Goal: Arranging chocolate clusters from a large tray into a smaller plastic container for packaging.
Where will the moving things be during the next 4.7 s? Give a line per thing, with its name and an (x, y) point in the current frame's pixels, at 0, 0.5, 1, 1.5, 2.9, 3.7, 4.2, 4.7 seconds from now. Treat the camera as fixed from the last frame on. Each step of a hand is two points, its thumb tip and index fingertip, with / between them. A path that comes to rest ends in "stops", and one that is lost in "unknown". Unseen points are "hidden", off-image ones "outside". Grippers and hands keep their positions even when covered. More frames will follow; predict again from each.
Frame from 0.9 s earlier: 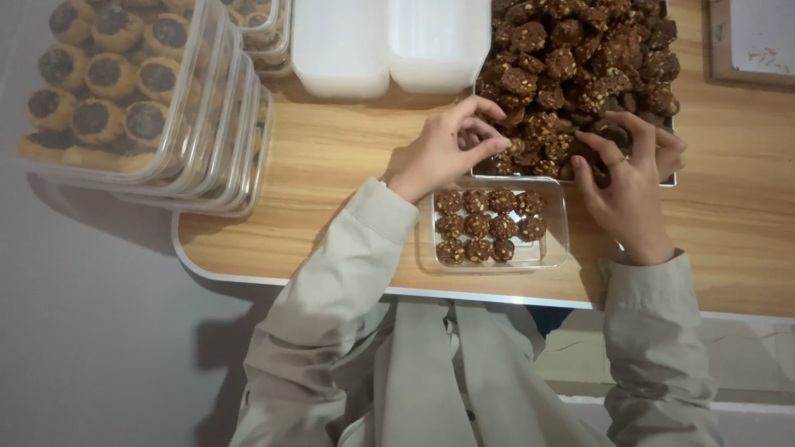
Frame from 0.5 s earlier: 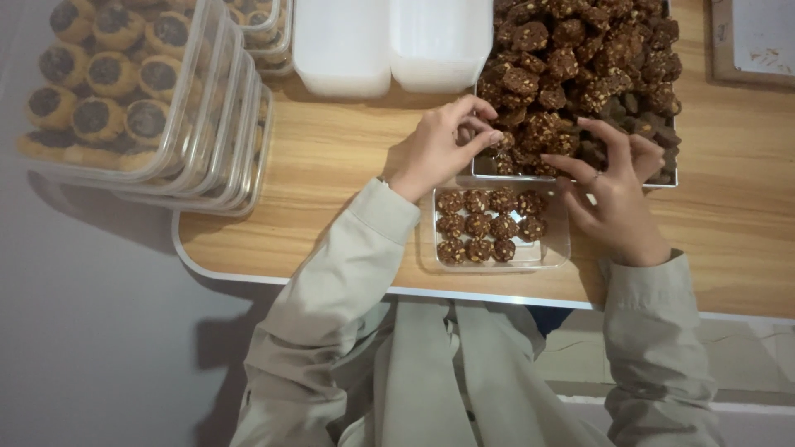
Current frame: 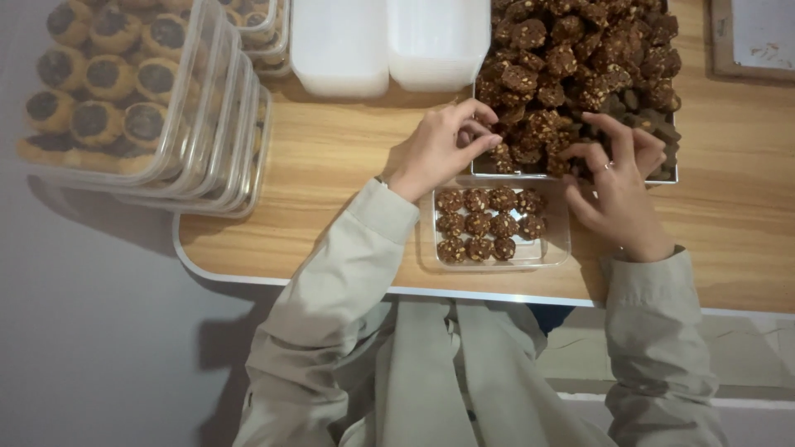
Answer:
left hand: (499, 144)/(496, 124) (499, 141)/(495, 126) (496, 140)/(493, 127) (501, 148)/(499, 132) (488, 159)/(486, 146) (491, 176)/(486, 155) (480, 149)/(475, 143) (487, 147)/(474, 141)
right hand: (568, 177)/(569, 155) (579, 162)/(586, 159) (566, 165)/(575, 147) (534, 132)/(532, 119) (510, 153)/(512, 145) (515, 130)/(514, 117) (488, 140)/(509, 130) (496, 154)/(496, 153)

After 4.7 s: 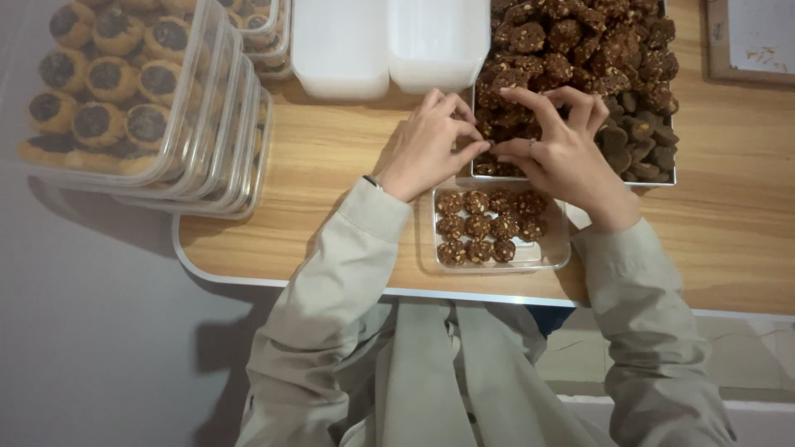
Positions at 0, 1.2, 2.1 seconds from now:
nutty chocolate cluster: hidden (512, 150) (678, 147)
right hand: (499, 156)/(499, 156) (517, 150)/(523, 146) (702, 150)/(700, 150)

